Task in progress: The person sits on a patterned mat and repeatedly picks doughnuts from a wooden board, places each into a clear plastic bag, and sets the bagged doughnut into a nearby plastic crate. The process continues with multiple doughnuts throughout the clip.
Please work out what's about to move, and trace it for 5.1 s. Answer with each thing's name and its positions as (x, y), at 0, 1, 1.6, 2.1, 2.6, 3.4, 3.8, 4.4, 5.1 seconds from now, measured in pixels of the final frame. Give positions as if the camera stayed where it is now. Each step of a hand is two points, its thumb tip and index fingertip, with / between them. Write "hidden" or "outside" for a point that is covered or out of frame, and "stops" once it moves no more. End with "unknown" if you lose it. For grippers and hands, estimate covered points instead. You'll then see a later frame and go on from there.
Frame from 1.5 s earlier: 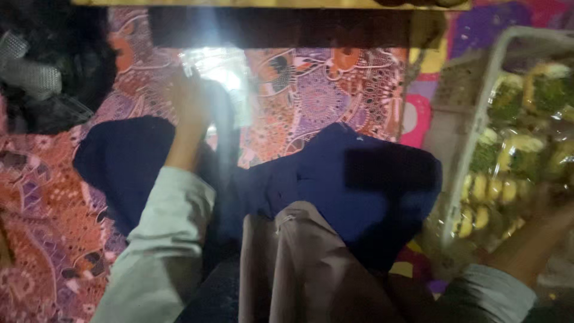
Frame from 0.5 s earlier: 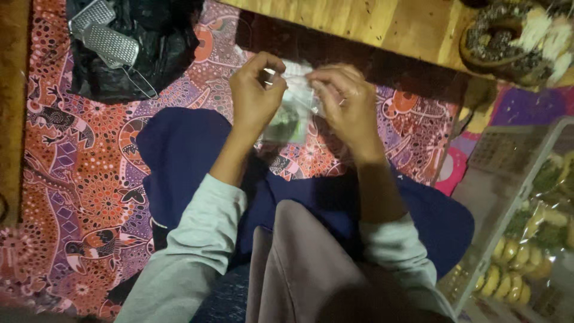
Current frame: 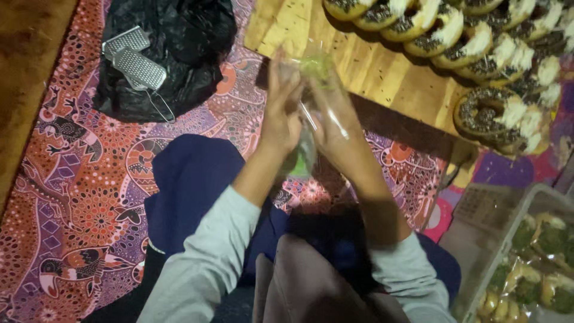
doughnut with chocolate sprinkles and cheese: (348, 5) (297, 65) (245, 128) (202, 203) (220, 175) (250, 169) (341, 156) (335, 155) (335, 155)
clear plastic bag with green logo: (318, 90) (294, 60) (251, 129) (206, 196) (223, 173) (250, 171) (341, 156) (335, 155) (335, 155)
clear plastic bag with green logo: hidden hidden hidden hidden hidden hidden (297, 135) (314, 123) (355, 9)
left hand: (301, 90)/(295, 56) (285, 46)/(299, 33) (259, 166)/(259, 150) (200, 172)/(203, 164) (206, 184)/(188, 169) (238, 180)/(236, 185) (291, 138)/(295, 131) (303, 96)/(297, 78) (280, 33)/(283, 22)
right hand: (312, 118)/(314, 87) (289, 85)/(328, 40) (267, 149)/(267, 109) (211, 183)/(203, 174) (251, 190)/(248, 163) (279, 170)/(280, 167) (349, 144)/(359, 139) (334, 118)/(332, 108) (362, 19)/outside

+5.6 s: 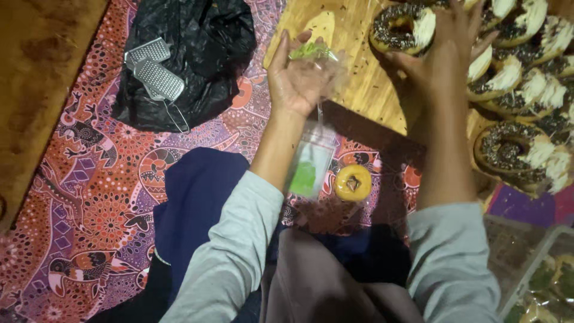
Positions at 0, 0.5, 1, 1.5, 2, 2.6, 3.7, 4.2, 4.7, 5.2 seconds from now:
doughnut with chocolate sprinkles and cheese: (403, 30) (363, 104) (350, 123) (318, 135) (222, 235) (240, 207) (370, 166) (369, 173) stops
clear plastic bag with green logo: (316, 66) (329, 75) (345, 114) (318, 136) (225, 226) (242, 204) (369, 166) (369, 173) stops
clear plastic bag with green logo: hidden hidden hidden hidden hidden hidden (313, 152) (329, 145) (401, 134) (334, 76)
left hand: (284, 37)/(306, 37) (294, 51)/(301, 49) (298, 81)/(315, 65) (330, 205)/(330, 160) (208, 202)/(214, 195) (210, 227)/(210, 208) (312, 158)/(315, 143) (331, 146)/(331, 125) (377, 147)/(372, 119) (306, 53)/(330, 54)
right hand: (391, 57)/(439, 3) (360, 125)/(405, 97) (334, 148)/(384, 124) (326, 166)/(344, 121) (224, 220)/(222, 213) (257, 223)/(256, 190) (380, 165)/(383, 156) (340, 141)/(341, 136) (375, 149)/(393, 114) unknown

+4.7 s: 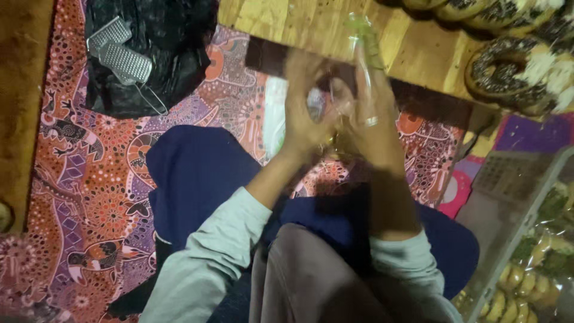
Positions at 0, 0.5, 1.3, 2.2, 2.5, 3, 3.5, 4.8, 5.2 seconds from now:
doughnut with chocolate sprinkles and cheese: (331, 141) (331, 141) (331, 141) (331, 141) (331, 141) (331, 141) (331, 141) (374, 139) (378, 158)
doughnut with chocolate sprinkles and cheese: hidden hidden (289, 33) (161, 221) (150, 211) (196, 202) (197, 183) outside (545, 304)
clear plastic bag with green logo: (331, 141) (331, 141) (331, 141) (331, 141) (331, 141) (331, 141) (331, 141) (374, 139) (378, 158)
clear plastic bag with green logo: (361, 72) (287, 21) (290, 35) (180, 203) (172, 194) (208, 189) (209, 171) (539, 316) (530, 296)
left hand: (337, 91)/(323, 59) outside (313, 100)/(280, 71) (174, 181)/(175, 171) (159, 189)/(161, 178) (175, 174)/(186, 174) (194, 189)/(195, 198) (377, 193)/(400, 146) (395, 164)/(387, 144)

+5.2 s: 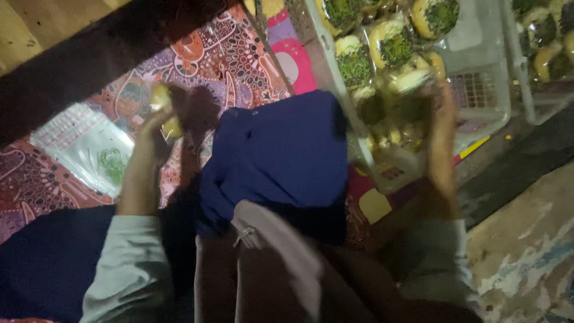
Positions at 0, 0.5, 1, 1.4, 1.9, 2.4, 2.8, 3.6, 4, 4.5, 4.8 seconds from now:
doughnut with chocolate sprinkles and cheese: (166, 109) (351, 112) hidden hidden hidden hidden hidden hidden hidden hidden hidden
doughnut with chocolate sprinkles and cheese: hidden hidden hidden hidden hidden hidden outside outside outside outside (17, 322)
clear plastic bag with green logo: (166, 109) (351, 112) hidden hidden hidden hidden hidden hidden hidden hidden hidden
clear plastic bag with green logo: (87, 148) (87, 148) (70, 151) (12, 131) outside outside outside outside outside outside (11, 321)
left hand: (173, 105)/(170, 87) (308, 117)/(327, 113) (83, 140)/(79, 142) (37, 122)/outside outside outside outside outside outside outside outside
right hand: (433, 90)/(427, 85) (374, 107)/(381, 70) unknown

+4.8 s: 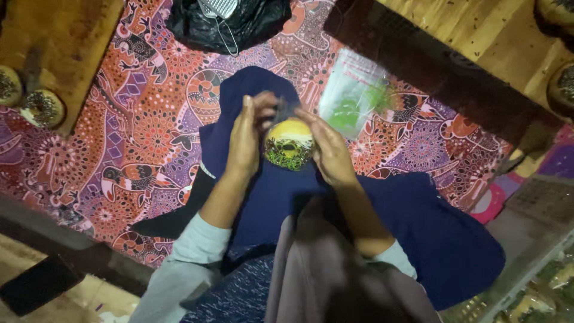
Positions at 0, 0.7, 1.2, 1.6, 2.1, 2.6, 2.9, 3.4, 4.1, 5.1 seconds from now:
doughnut with chocolate sprinkles and cheese: (289, 144) (310, 124) (381, 131) (383, 139) stops
doughnut with chocolate sprinkles and cheese: outside outside outside outside outside outside outside outside (455, 15) (254, 165)
clear plastic bag with green logo: (289, 140) (310, 124) (381, 131) (383, 139) stops
clear plastic bag with green logo: hidden hidden (369, 92) (435, 76) (526, 58) outside outside outside (440, 17) (257, 158)
left hand: (260, 99)/(271, 91) (306, 129)/(304, 130) (378, 59)/(373, 60) (431, 61)/(434, 50) (493, 67)/(495, 35) outside outside (511, 46)/outside (431, 86)/(403, 51) (248, 122)/(251, 114)
right hand: (313, 123)/(299, 113) (334, 127)/(337, 121) (413, 106)/(422, 99) (450, 79)/(449, 74) (493, 76)/(530, 37) (545, 15)/outside (522, 68)/outside (481, 33)/outside (414, 54)/(469, 15) (263, 138)/(258, 126)

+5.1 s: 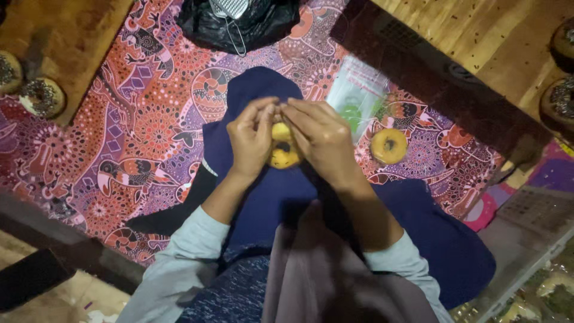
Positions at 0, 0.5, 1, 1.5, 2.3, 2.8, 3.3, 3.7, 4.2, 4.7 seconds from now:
doughnut with chocolate sprinkles and cheese: (283, 145) (315, 122) (323, 113) (338, 133) (420, 139) hidden hidden hidden hidden hidden
doughnut with chocolate sprinkles and cheese: outside outside outside outside outside outside outside (552, 123) (530, 79) (373, 96)
clear plastic bag with green logo: (283, 142) (315, 122) (322, 116) (338, 133) (420, 139) hidden hidden hidden hidden hidden
clear plastic bag with green logo: hidden hidden hidden hidden (422, 106) (505, 105) (495, 81) (476, 63) (517, 81) (371, 102)
left hand: (274, 111)/(277, 104) (296, 129)/(297, 118) (294, 110)/(298, 112) (324, 131)/(321, 133) (413, 94)/(414, 87) (481, 121)/(490, 113) (486, 51)/(493, 55) (462, 38)/(485, 42) (508, 131)/(485, 91) (368, 129)/(374, 117)
right hand: (291, 123)/(287, 111) (325, 144)/(329, 117) (346, 111)/(340, 112) (347, 135)/(355, 125) (439, 100)/(447, 92) (482, 118)/(507, 97) (552, 122)/outside (525, 138)/outside (486, 104)/(547, 92) (375, 128)/(385, 101)

